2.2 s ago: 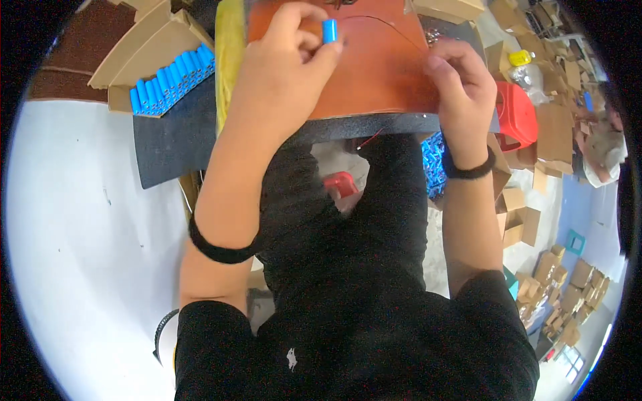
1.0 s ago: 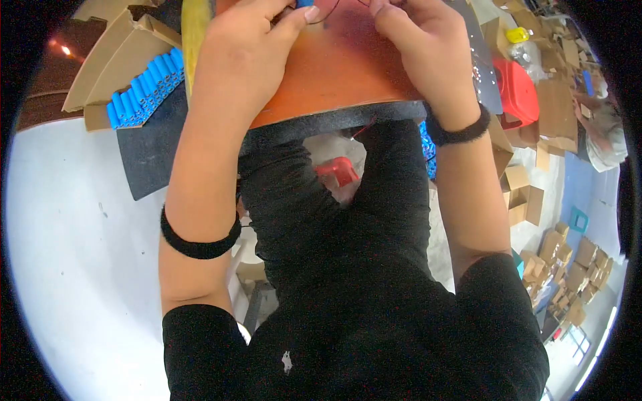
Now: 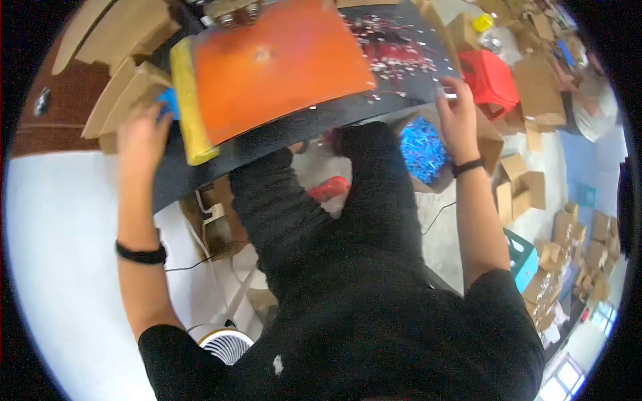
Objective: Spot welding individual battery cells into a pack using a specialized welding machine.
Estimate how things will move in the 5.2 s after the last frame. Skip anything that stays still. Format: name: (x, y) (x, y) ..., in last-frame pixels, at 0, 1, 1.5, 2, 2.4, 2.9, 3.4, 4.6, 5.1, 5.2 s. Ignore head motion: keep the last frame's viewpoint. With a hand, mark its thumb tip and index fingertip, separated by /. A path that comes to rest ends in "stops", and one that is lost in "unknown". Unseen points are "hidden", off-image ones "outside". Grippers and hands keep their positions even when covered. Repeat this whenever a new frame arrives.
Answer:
blue battery cell: hidden hidden hidden (157, 119) (252, 81) (258, 77) (255, 56) hidden (261, 55) (264, 41)
red and black wire lead: hidden hidden hidden hidden hidden hidden (349, 42) (341, 44) (302, 25) (300, 28)
left hand: (162, 114)/(158, 108) (211, 121)/(201, 101) (198, 117)/(189, 107) (175, 123)/(160, 111) (261, 89)/(246, 73) (264, 89)/(252, 71) (263, 69)/(253, 54) (271, 47)/(258, 41) (271, 58)/(265, 49) (269, 54)/(260, 50)
right hand: (442, 97)/(445, 83) (425, 141)/(425, 130) (422, 174)/(422, 164) (438, 143)/(437, 133) (389, 70)/(394, 65) (409, 50)/(412, 48) (411, 53)/(413, 51) (375, 45)/(373, 42) (328, 18)/(326, 21) (324, 18)/(321, 22)

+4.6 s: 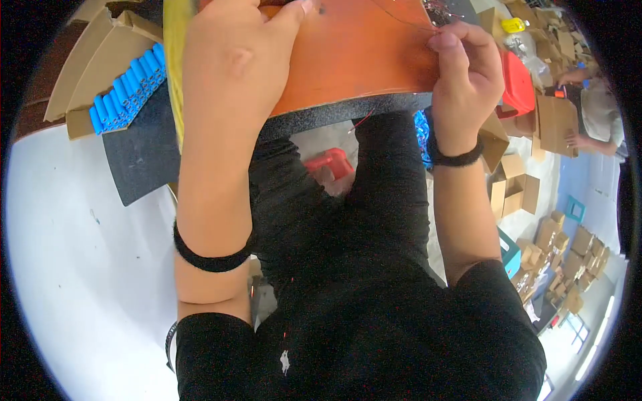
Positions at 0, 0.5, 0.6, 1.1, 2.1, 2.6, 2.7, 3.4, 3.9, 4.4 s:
blue battery cell: hidden (295, 11) outside outside hidden hidden hidden hidden hidden hidden
red and black wire lead: (403, 21) outside outside outside hidden hidden hidden hidden hidden hidden
blue battery cell: hidden hidden hidden hidden hidden (124, 61) (129, 56) (291, 12) (309, 9) outside
red and black wire lead: hidden hidden hidden hidden hidden hidden hidden hidden (403, 29) (393, 1)
left hand: (311, 3)/outside (312, 17)/(300, 3) (308, 12)/(291, 5) (313, 1)/outside (155, 56)/(144, 48) (117, 77)/(110, 63) (131, 71)/(122, 55) (277, 34)/(277, 18) (315, 24)/(304, 9) (310, 16)/outside
right hand: (448, 37)/(445, 32) outside outside outside (540, 109)/(530, 105) (472, 87)/(478, 80) (449, 52)/(453, 44) (456, 40)/(457, 35) (478, 52)/(474, 49) (458, 33)/(448, 24)

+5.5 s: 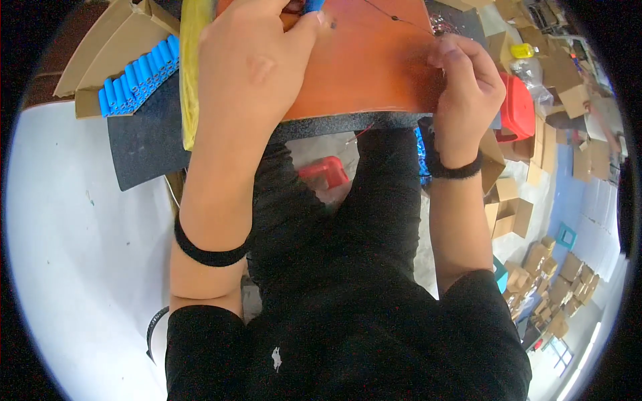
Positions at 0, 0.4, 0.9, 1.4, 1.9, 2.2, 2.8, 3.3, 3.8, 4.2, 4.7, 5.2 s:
blue battery cell: (313, 5) (312, 21) (316, 2) outside outside outside outside (322, 10) (504, 142) hidden hidden hidden
red and black wire lead: (397, 19) (389, 3) outside outside outside outside outside (354, 11) (524, 149) hidden hidden hidden
left hand: (332, 10)/(316, 2) (324, 32)/(313, 10) (323, 15)/(308, 11) (324, 11)/(310, 2) (322, 10)/outside (326, 9)/outside (327, 8)/outside (328, 21)/(312, 6) (324, 23)/(310, 11) (293, 9)/(277, 3) (118, 92)/(112, 83) (145, 87)/(149, 62)
right hand: (450, 47)/(438, 41) (442, 31)/(437, 26) (404, 3)/(393, 11) (390, 9)/(382, 19) (390, 11)/(382, 20) (409, 17)/(394, 23) (381, 10)/(375, 19) (381, 22)/(374, 29) (528, 162)/(524, 156) (407, 238)/(408, 235) (413, 169)/(415, 160) (401, 168)/(403, 157)

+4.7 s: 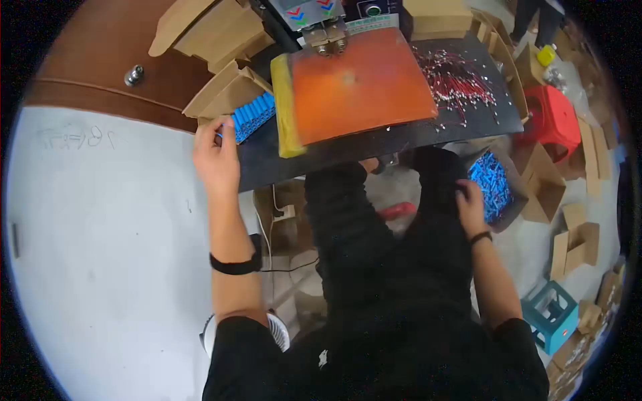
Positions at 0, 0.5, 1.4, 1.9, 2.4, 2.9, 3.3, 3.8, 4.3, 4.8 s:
blue battery cell: hidden hidden (287, 92) (312, 81) (310, 78) (308, 82) (314, 86) (314, 85) (315, 81) (319, 78)
left hand: (232, 121)/(227, 115) (245, 127)/(246, 111) (293, 96)/(287, 86) (316, 87)/(311, 82) (315, 82)/(309, 76) (312, 86)/(308, 82) (318, 93)/(312, 85) (317, 88)/(311, 81) (318, 86)/(310, 79) (322, 85)/(313, 77)
right hand: (462, 193)/(463, 184) (451, 193)/(452, 183) (433, 181)/(434, 170) (447, 183)/(448, 168) (450, 185)/(450, 169) (468, 193)/(471, 185) (454, 225)/(454, 204) (466, 218)/(461, 205) (459, 97)/(466, 95) (481, 54)/(483, 54)

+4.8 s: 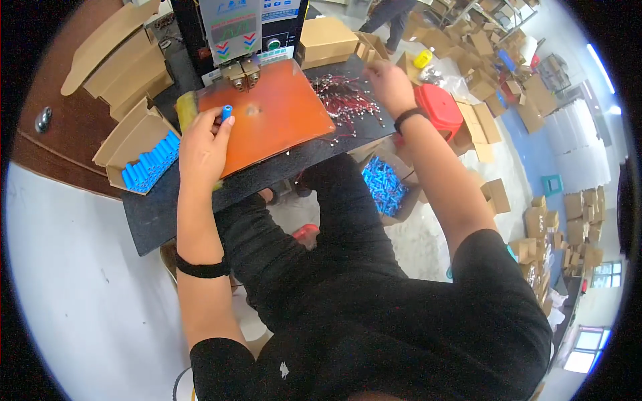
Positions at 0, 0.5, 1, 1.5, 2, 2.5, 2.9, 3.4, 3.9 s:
blue battery cell: (227, 113) (245, 115) (247, 105) (233, 116) (248, 107) (249, 102) (248, 100) (242, 107) (245, 119)
red and black wire lead: hidden (292, 98) (290, 99) (292, 98) (294, 94) (291, 98) (288, 98) (277, 83) (270, 93)
left hand: (231, 120)/(220, 114) (248, 123)/(241, 115) (250, 114)/(244, 107) (242, 114)/(233, 107) (253, 112)/(248, 105) (260, 107)/(248, 104) (258, 108)/(243, 107) (247, 116)/(236, 105) (253, 119)/(251, 111)
right hand: (366, 73)/(368, 72) (322, 99)/(326, 97) (316, 103)/(320, 99) (319, 105)/(323, 99) (324, 102)/(325, 98) (318, 104)/(321, 98) (315, 104)/(318, 99) (305, 88)/(305, 83) (284, 98)/(285, 92)

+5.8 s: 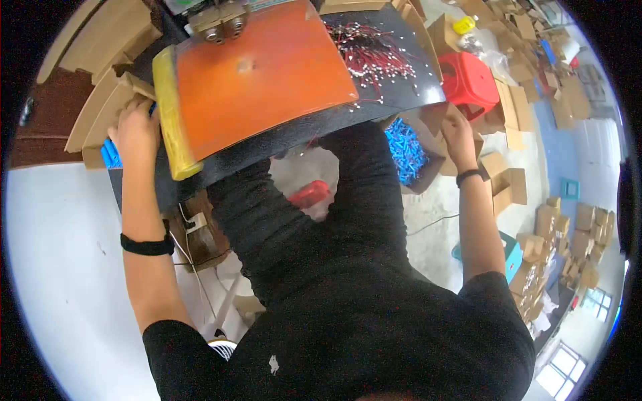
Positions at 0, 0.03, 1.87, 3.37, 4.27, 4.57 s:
blue battery cell: hidden hidden (234, 56) (212, 64) (234, 56) (235, 55)
red and black wire lead: hidden hidden (291, 62) (279, 44) (258, 47) (256, 45)
left hand: (158, 108)/(149, 99) (157, 109)/(149, 100) (238, 69)/(228, 60) (217, 72)/(204, 59) (243, 65)/(229, 65) (244, 64)/(231, 60)
right hand: (445, 122)/(447, 116) (443, 117)/(445, 110) (334, 74)/(331, 67) (303, 61)/(307, 54) (279, 47)/(277, 46) (277, 41)/(277, 45)

